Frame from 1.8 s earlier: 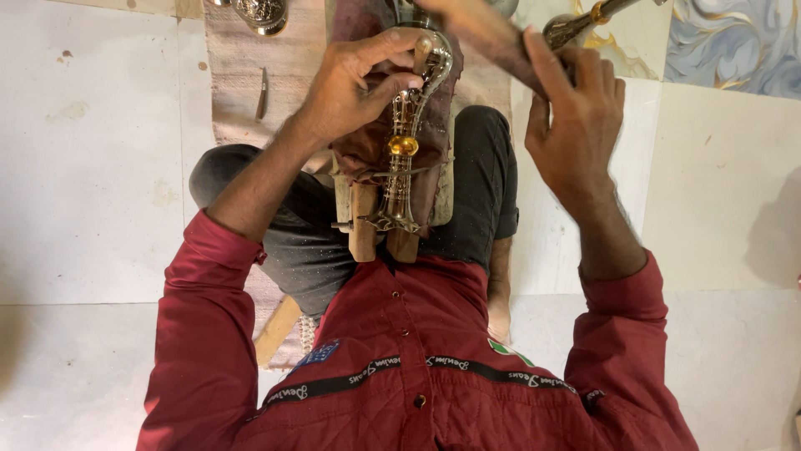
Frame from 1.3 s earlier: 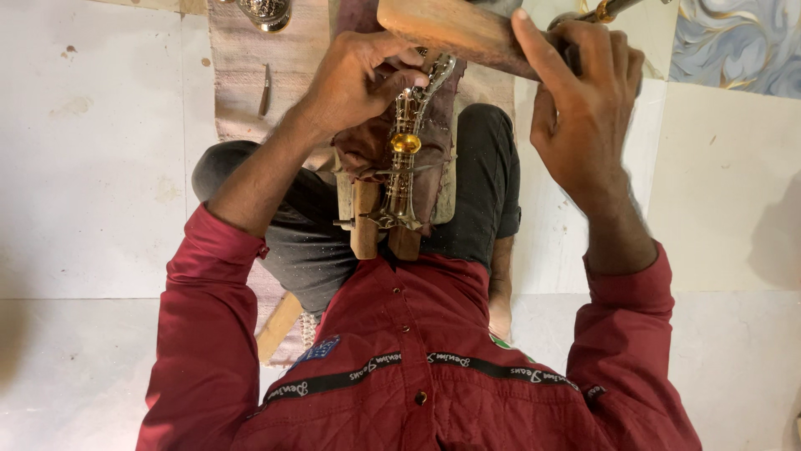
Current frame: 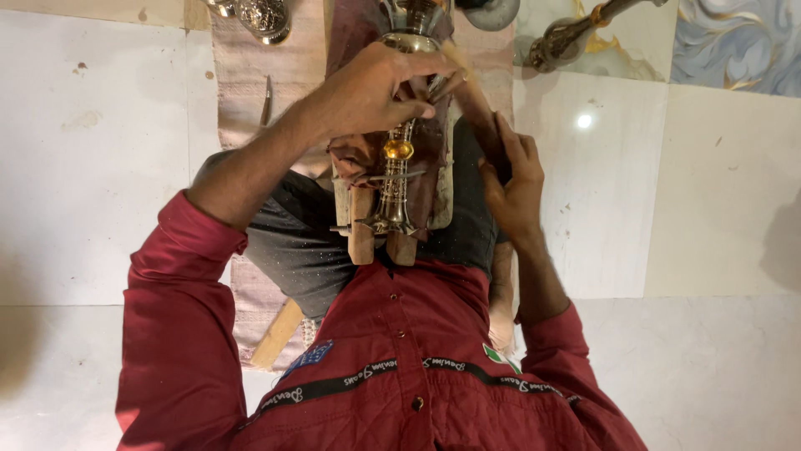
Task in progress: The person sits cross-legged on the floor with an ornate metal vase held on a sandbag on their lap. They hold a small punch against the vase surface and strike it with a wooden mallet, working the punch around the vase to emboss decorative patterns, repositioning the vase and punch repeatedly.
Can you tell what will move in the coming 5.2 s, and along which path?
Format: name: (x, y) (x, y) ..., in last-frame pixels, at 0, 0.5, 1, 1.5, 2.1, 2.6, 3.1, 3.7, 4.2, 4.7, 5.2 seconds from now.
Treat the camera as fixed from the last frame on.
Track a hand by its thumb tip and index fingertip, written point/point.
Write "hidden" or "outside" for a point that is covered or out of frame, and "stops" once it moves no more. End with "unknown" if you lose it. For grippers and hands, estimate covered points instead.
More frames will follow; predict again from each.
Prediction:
wooden mallet stick: (484, 121) (511, 73) (518, 70) (551, 57) (550, 66) (520, 80) (564, 71) (525, 79) (507, 54) (532, 36) (506, 47)
small punch: (443, 86) (434, 78) (436, 78) (440, 76) (442, 79) (441, 82) (446, 80) (446, 77) (418, 73) stops
left hand: (436, 111)/(463, 65) (423, 107)/(438, 58) (426, 109)/(438, 58) (430, 106)/(443, 55) (429, 109)/(446, 55) (427, 107)/(441, 53) (430, 108)/(452, 61) (432, 104)/(449, 55) (420, 104)/(421, 49) (419, 100)/(425, 52) (418, 98)/(427, 52)
right hand: (486, 164)/(499, 114) (525, 120)/(533, 62) (542, 104)/(539, 49) (534, 105)/(561, 41) (538, 112)/(564, 57) (549, 113)/(548, 71) (545, 118)/(575, 68) (550, 126)/(553, 79) (547, 101)/(534, 47) (544, 76)/(544, 3) (565, 74)/(528, 29)

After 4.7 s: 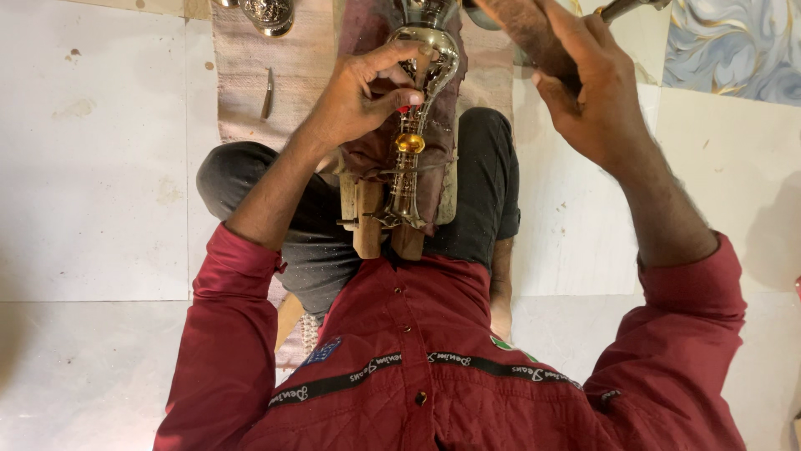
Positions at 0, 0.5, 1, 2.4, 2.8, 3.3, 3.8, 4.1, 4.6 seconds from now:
wooden mallet stick: (536, 35) (509, 46) (553, 35) (516, 62) (502, 81) (494, 72) (493, 57) (511, 39) (480, 20)
small punch: (422, 69) (424, 72) (427, 73) (425, 73) (392, 54) (401, 55) (404, 61) stops
left hand: (420, 96)/(428, 48) (418, 94)/(429, 49) (423, 99)/(437, 57) (424, 97)/(437, 53) (404, 80)/(392, 31) (412, 84)/(400, 29) (412, 87)/(404, 30) (410, 88)/(404, 33) (416, 85)/(403, 30)
right hand: (545, 75)/(549, 3) (566, 74)/(533, 28) (557, 73)/outside (569, 86)/(547, 53) (520, 131)/(531, 79) (531, 114)/(521, 66) (539, 86)/(518, 48) (549, 65)/(522, 25) (547, 36)/outside

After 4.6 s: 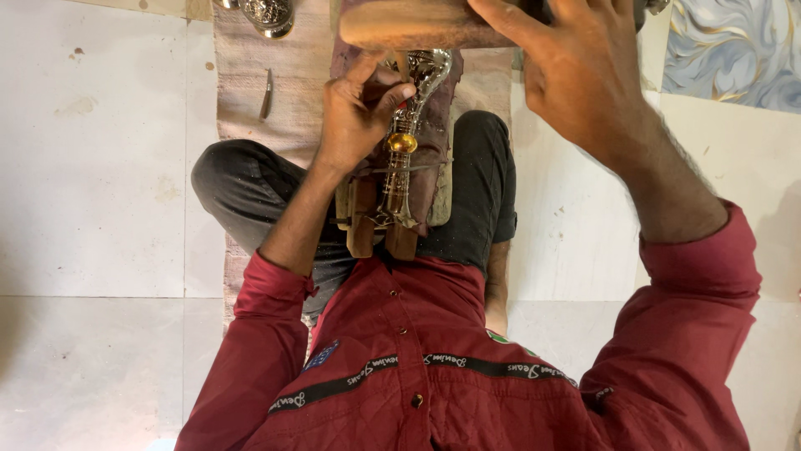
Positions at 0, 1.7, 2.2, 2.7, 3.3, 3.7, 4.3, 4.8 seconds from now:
wooden mallet stick: (476, 23) (479, 1) hidden hidden (488, 57) (503, 70) (488, 82) (518, 64)
small punch: (403, 66) (386, 59) (381, 62) (379, 62) (398, 41) (409, 20) (409, 52) (409, 64)
left hand: (415, 88)/(401, 33) (411, 71)/(395, 20) (406, 72)/(381, 23) (405, 72)/(375, 25) (409, 65)/(401, 13) (414, 51)/(415, 1) (416, 80)/(413, 30) (418, 89)/(406, 34)
right hand: (542, 40)/outside (493, 12)/(497, 8) unknown

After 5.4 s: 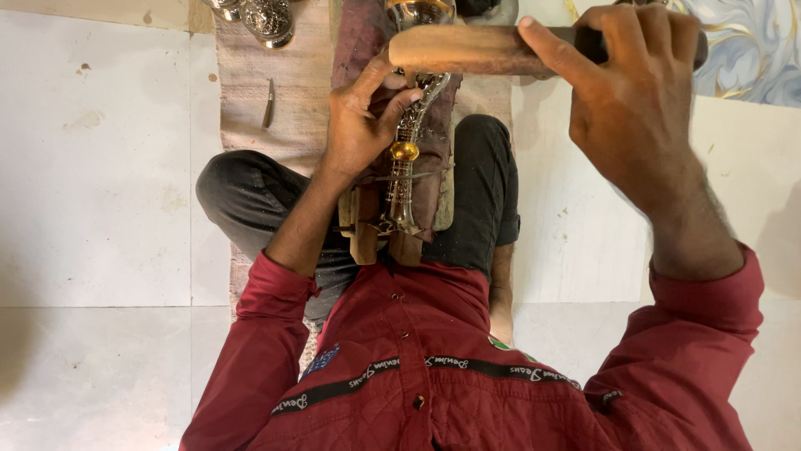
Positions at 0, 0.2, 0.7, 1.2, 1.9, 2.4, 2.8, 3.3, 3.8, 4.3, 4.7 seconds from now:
wooden mallet stick: (532, 51) (534, 50) (519, 40) (515, 64) (530, 70) (534, 73) (537, 73) (523, 85) (542, 91) (512, 92) (543, 75)
small punch: (411, 79) (410, 77) (411, 70) (423, 74) (435, 70) stops
left hand: (416, 95)/(406, 52) (415, 95)/(403, 46) (414, 95)/(405, 45) (418, 94)/(419, 50) (420, 89)/(437, 47) (421, 91)/(438, 47) (424, 92)/(439, 48) stops
right hand: (589, 69)/(543, 33) (590, 75)/(546, 37) (583, 81)/(546, 40) (567, 105)/(548, 59) (563, 118)/(569, 66) (566, 119)/(563, 71) (567, 116)/(564, 73) (567, 120)/(569, 73) (571, 121)/(575, 82) (538, 139)/(533, 92) (555, 124)/(573, 76)

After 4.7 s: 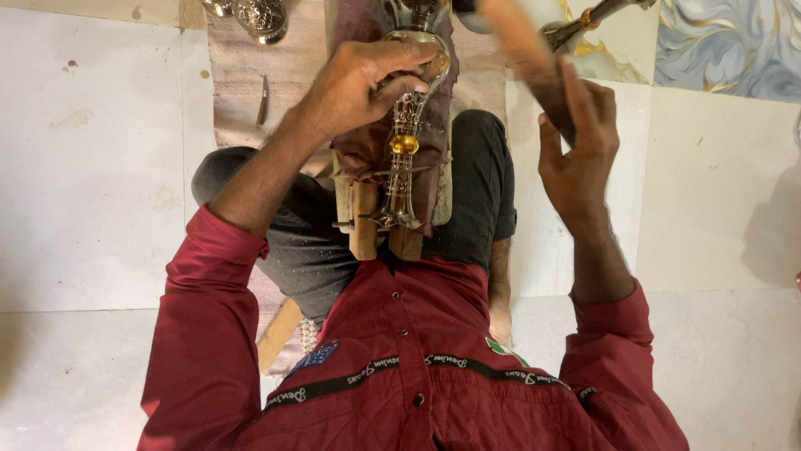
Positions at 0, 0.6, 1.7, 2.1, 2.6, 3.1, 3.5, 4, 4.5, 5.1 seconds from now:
wooden mallet stick: (538, 69) (520, 84) (549, 95) (540, 98) (518, 92) (500, 97) (525, 98) (544, 120) (525, 116) (533, 121)
small punch: (431, 70) (429, 73) (440, 74) (440, 76) (434, 59) (443, 84) (448, 84) stops
left hand: (422, 87)/(438, 47) (421, 87)/(435, 51) (422, 89)/(440, 55) (422, 88)/(441, 54) (426, 78)/(441, 40) (422, 94)/(452, 68) (424, 94)/(457, 67) (417, 96)/(457, 70) (417, 92)/(457, 77) (421, 95)/(456, 80)
right hand: (550, 118)/(568, 70) (551, 113)/(551, 77) (560, 125)/(567, 85) (560, 126)/(572, 90) (539, 141)/(548, 96) (522, 139)/(525, 98) (539, 141)/(554, 98) (543, 140)/(559, 105) (546, 144)/(572, 113) (557, 150)/(571, 120)

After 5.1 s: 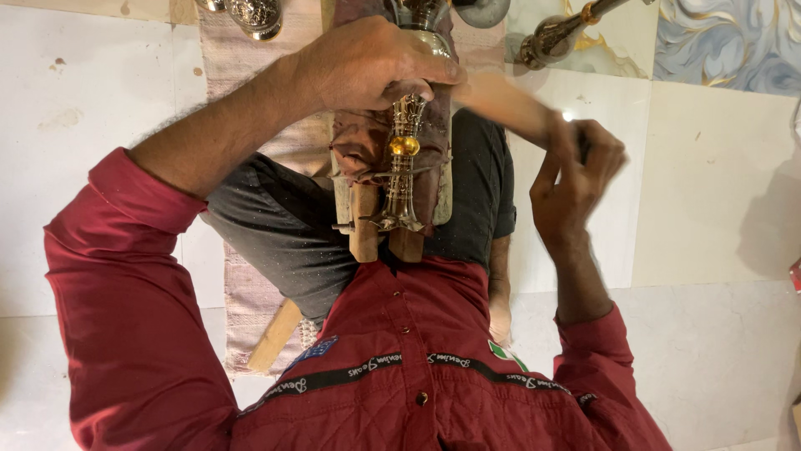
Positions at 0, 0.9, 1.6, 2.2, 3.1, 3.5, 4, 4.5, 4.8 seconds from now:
wooden mallet stick: (531, 118) (574, 145) (502, 117) (530, 120) (567, 132) (540, 123) (569, 139) (518, 119) (484, 131)
small punch: (447, 83) (453, 92) (454, 79) (457, 81) (455, 85) (457, 85) (457, 87) (461, 79) (460, 70)
left hand: (418, 93)/(453, 78) (420, 95)/(460, 79) (424, 78)/(466, 64) (418, 81)/(464, 64) (422, 88)/(468, 70) (419, 87)/(472, 73) (424, 91)/(475, 74) (430, 84)/(474, 66) (435, 73)/(473, 56)
right hand: (555, 147)/(568, 117) (550, 155)/(580, 131) (524, 154)/(523, 112) (533, 146)/(558, 119) (541, 149)/(575, 124) (543, 153)/(566, 127) (542, 154)/(577, 128) (516, 163)/(540, 119) (487, 167)/(504, 118)

